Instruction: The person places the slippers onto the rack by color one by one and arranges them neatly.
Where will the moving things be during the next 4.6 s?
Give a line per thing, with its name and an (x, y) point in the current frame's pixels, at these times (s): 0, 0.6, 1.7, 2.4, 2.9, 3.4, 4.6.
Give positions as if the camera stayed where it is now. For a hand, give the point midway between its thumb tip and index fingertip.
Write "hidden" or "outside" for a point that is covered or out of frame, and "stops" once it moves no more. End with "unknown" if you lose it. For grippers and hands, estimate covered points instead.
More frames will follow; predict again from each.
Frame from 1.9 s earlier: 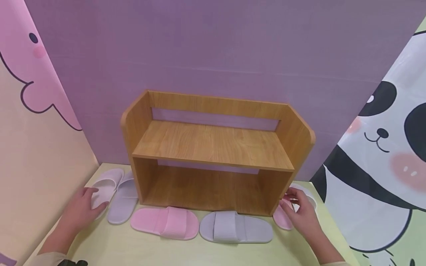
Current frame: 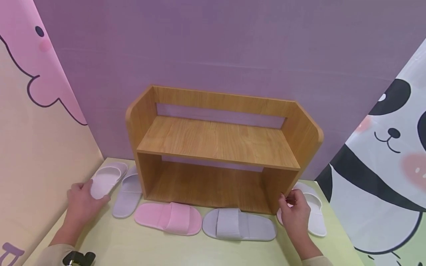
white slipper: (107, 180) (107, 167) (102, 143) (99, 141) (101, 140) (129, 138) (159, 135)
left hand: (112, 187) (112, 177) (110, 160) (106, 162) (107, 162) (129, 159) (161, 148)

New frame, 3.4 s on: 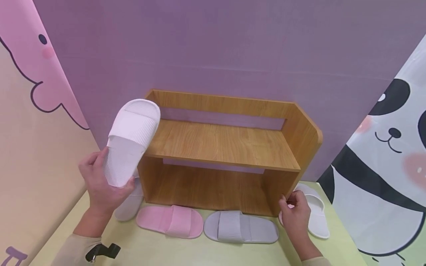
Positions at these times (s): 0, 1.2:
white slipper: (130, 141) (160, 137)
left hand: (131, 162) (162, 151)

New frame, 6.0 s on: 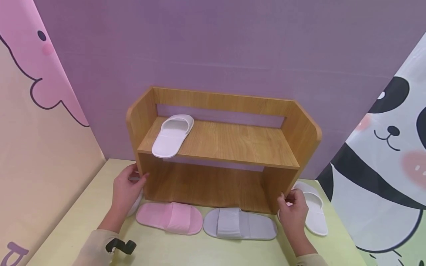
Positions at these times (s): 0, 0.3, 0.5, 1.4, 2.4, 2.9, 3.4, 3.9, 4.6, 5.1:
white slipper: (313, 208) (313, 208) (313, 208) (313, 208) (309, 203) (310, 202) (314, 197) (323, 184) (335, 165) (338, 158)
right hand: (289, 192) (289, 192) (288, 193) (317, 211) (312, 211) (313, 211) (319, 207) (325, 196) (335, 182) (337, 178)

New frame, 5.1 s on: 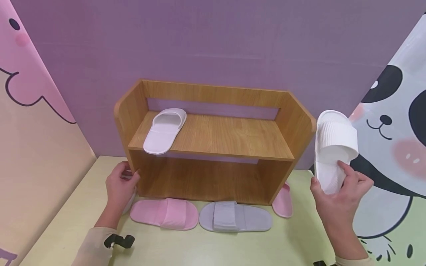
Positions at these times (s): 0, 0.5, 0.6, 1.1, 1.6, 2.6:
white slipper: (334, 151) (335, 144) (329, 143) (282, 137) (244, 135) (210, 129)
right hand: (331, 170) (329, 166) (324, 165) (286, 159) (254, 152) (222, 138)

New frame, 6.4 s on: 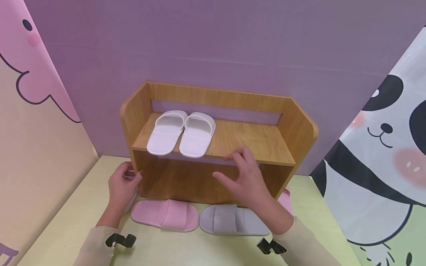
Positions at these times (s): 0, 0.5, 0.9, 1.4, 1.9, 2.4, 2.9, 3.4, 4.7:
pink slipper: (286, 201) (286, 201) (286, 201) (286, 201) (286, 201) (286, 201) (283, 202) (283, 201) (295, 186)
right hand: (227, 167) (243, 182) (260, 191) (278, 199) (287, 203) (287, 202) (281, 203) (283, 202) (296, 191)

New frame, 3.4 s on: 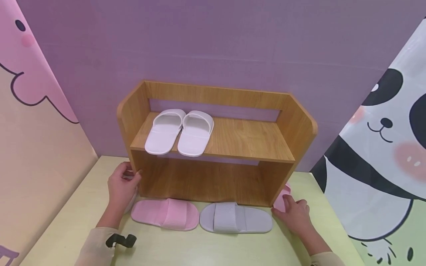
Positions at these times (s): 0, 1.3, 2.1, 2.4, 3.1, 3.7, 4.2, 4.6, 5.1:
pink slipper: (283, 199) (295, 184) (309, 168) (319, 160) (337, 152) (328, 146) (300, 141) (289, 138) (273, 135)
right hand: (284, 200) (296, 188) (308, 180) (316, 177) (327, 174) (321, 172) (301, 165) (290, 161) (279, 154)

